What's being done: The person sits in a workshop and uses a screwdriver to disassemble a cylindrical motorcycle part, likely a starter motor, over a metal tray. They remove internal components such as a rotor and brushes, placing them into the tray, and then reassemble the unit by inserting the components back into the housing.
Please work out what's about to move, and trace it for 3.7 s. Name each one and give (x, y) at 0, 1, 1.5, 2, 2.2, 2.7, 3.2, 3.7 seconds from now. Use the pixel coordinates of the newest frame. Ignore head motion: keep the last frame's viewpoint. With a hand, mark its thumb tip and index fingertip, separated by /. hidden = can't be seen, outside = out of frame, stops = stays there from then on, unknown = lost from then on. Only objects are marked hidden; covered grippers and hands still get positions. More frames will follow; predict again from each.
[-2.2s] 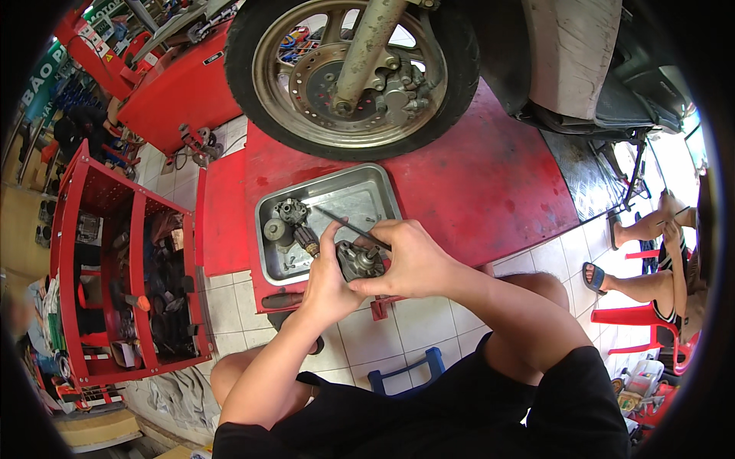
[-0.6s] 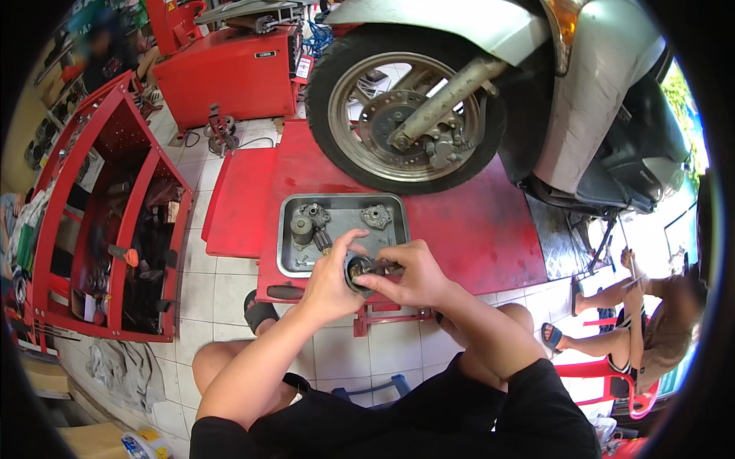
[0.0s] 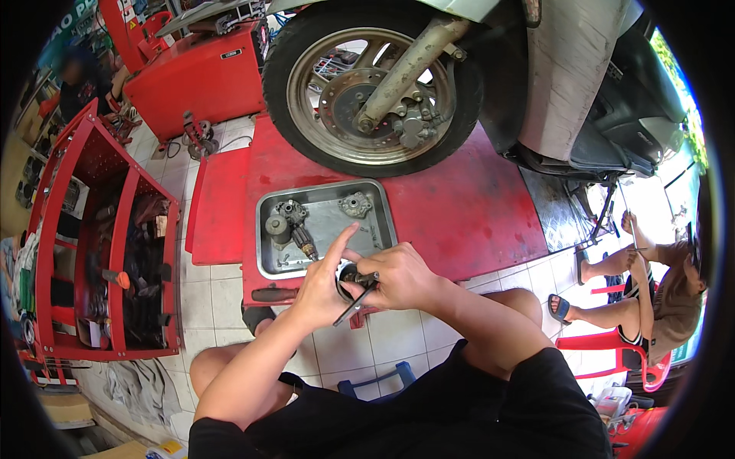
thin black screwdriver shaft: (358, 299) (387, 275) (412, 277) (442, 229) (451, 213) (412, 219) (376, 236) (388, 230)
cylindrical metal motor housing: (348, 281) (370, 280) (379, 276) (329, 257) (346, 245) (341, 239) (314, 251) (328, 242)
motor rotor with shaft: (362, 279) (379, 275) (392, 274) (492, 176) (435, 224) (405, 229) (376, 244) (386, 241)
left hand: (362, 292)/(353, 221) (374, 291)/(370, 275) (378, 286)/(376, 269) (338, 269)/(323, 258) (355, 260)/(335, 251) (356, 227)/(353, 226) (321, 230)/(322, 234) (334, 221)/(336, 225)
right hand: (351, 289)/(369, 278) (374, 274)/(394, 280) (391, 272)/(415, 285) (524, 173)/(514, 177) (446, 210)/(458, 222) (408, 218)/(422, 229) (375, 237)/(391, 241) (387, 229)/(403, 236)

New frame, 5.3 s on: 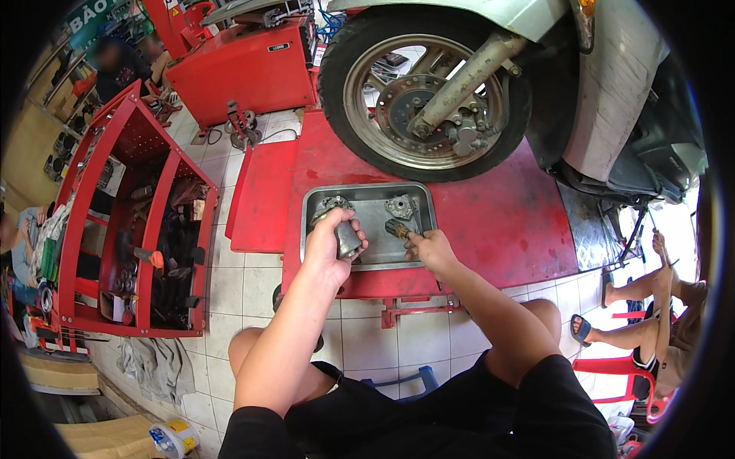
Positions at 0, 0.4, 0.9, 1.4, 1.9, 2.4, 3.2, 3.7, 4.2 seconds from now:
thin black screwdriver shaft: hidden hidden (438, 251) (445, 241) (453, 229) (473, 237) stops
cylindrical metal motor housing: (347, 239) (348, 240) (352, 240) (352, 243) (372, 229) (400, 246) (402, 236) stops
left hand: (350, 211)/(349, 213) (350, 212)/(350, 215) (355, 213)/(355, 215) (359, 215)/(358, 219) (377, 238)/(356, 213) (380, 252)/(397, 231) (402, 251)/(398, 218) (375, 332)/(374, 313) (353, 326)/(348, 310)
right hand: (410, 234)/(408, 248) (417, 252)/(424, 250) (405, 252)/(416, 246) (410, 246)/(422, 239) (440, 238)/(456, 235) (461, 244)/(476, 241) (461, 245)/(473, 239) (470, 250)/(483, 240) (469, 253)/(481, 244)

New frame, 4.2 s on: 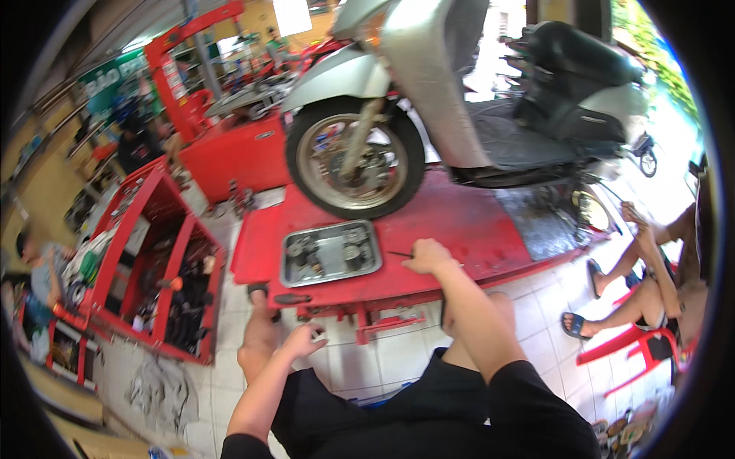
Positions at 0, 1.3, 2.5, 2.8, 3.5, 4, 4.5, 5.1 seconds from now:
thin black screwdriver shaft: (409, 256) (431, 311) (399, 254) (350, 239) (345, 241) (318, 248) (329, 247) (316, 264)
left hand: (326, 342)/(322, 331) (308, 324)/(313, 325) (294, 324)/(307, 324) (260, 326)/(275, 324) (233, 328)/(246, 328) (199, 353)/(212, 350) (208, 355)/(221, 352) (239, 355)/(251, 353)
right hand: (404, 264)/(417, 257) (429, 316)/(437, 308) (402, 259)/(405, 250) (357, 242)/(359, 231) (345, 247)/(350, 240) (320, 253)/(325, 244) (331, 255)/(336, 248) (321, 267)/(325, 260)

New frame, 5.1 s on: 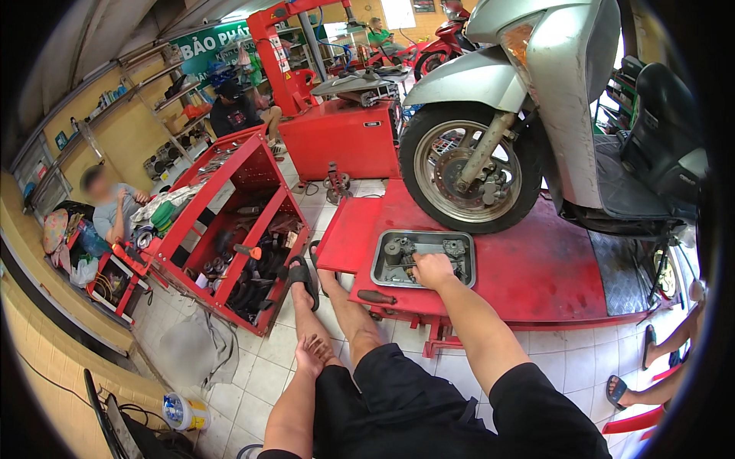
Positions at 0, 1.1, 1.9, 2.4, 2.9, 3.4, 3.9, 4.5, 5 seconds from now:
thin black screwdriver shaft: (411, 265) hidden (351, 251) (330, 266) (304, 283) (293, 297) hidden hidden (393, 231)
left hand: (303, 334)/(315, 335) (315, 321)/(314, 323) (315, 244)/(321, 221) (382, 228)/(396, 203) (404, 243)/(414, 217) (374, 254)/(383, 225) (355, 261)/(351, 236) (326, 260)/(318, 236) (331, 258)/(322, 233)
right hand: (415, 269)/(420, 263) (405, 264)/(406, 259) (352, 256)/(351, 254) (322, 262)/(318, 257) (318, 275)/(313, 271) (303, 289)/(299, 284) (311, 292)/(309, 287) (349, 246)/(347, 239) (405, 231)/(402, 221)

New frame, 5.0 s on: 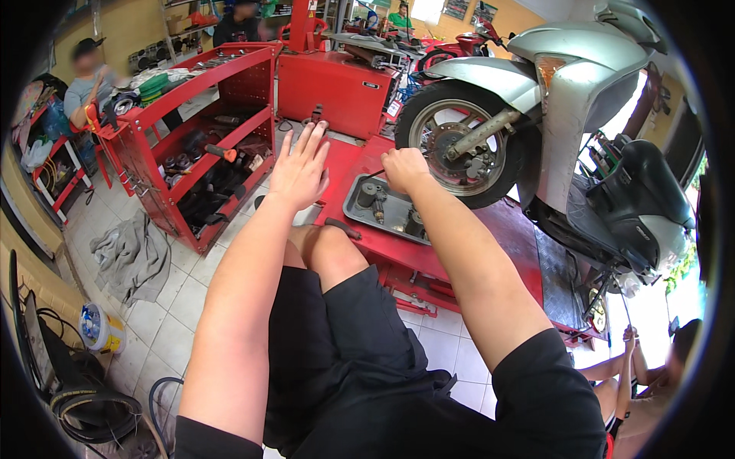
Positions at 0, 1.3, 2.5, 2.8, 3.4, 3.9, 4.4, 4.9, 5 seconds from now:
thin black screwdriver shaft: (380, 171) (418, 203) (488, 227) (465, 229) (415, 218) (419, 225) (432, 240) (410, 241) (404, 238)
left hand: (325, 170)/(325, 142) (345, 203)/(343, 186) (355, 192)/(352, 178) (337, 192)/(333, 179) (365, 178)/(358, 167) (368, 177)/(362, 168) (358, 181)/(352, 169) (355, 186)/(348, 178) (358, 190)/(349, 182)
right hand: (392, 175)/(392, 165) (434, 203)/(432, 196) (481, 229)/(486, 220) (456, 229)/(462, 223) (409, 218)/(410, 214) (419, 227)/(420, 221) (422, 240)/(427, 236) (409, 242)/(416, 245) (399, 237)/(409, 243)

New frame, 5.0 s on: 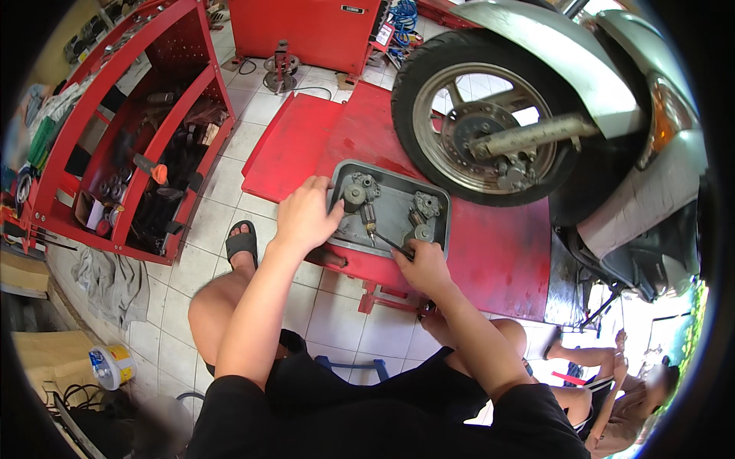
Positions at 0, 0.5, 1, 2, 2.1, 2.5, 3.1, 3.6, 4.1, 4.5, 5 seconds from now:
thin black screwdriver shaft: (402, 251) (372, 231) (384, 220) (385, 218) (390, 216) (415, 206) (475, 217) (424, 229) (415, 244) (407, 249) (384, 258)
cylindrical metal motor housing: (353, 199) (353, 199) (353, 199) (351, 201) (350, 201) (350, 202) (379, 237) (377, 238) (389, 250) (391, 251) (381, 245)
motor rotor with shaft: (369, 218) (369, 218) (389, 225) hidden hidden hidden (436, 219) (403, 229) (408, 242) (412, 241) (400, 241)
left hand: (337, 201)/(324, 186) (329, 180)/(315, 170) (347, 196)/(344, 172) (339, 200)/(339, 187) (336, 201)/(335, 188) (340, 213)/(346, 185) (391, 243)/(390, 222) (389, 246)/(389, 223) (401, 251)/(396, 242) (403, 256)/(398, 244) (391, 258)/(383, 232)
right hand: (396, 254)/(407, 256) (370, 242)/(386, 241) (388, 231)/(396, 236) (390, 227)/(394, 235) (393, 225)/(397, 233) (416, 210)/(416, 222) (460, 216)/(457, 241) (417, 228)/(426, 241) (414, 236)/(428, 246) (410, 243)/(424, 247) (395, 253)/(403, 250)

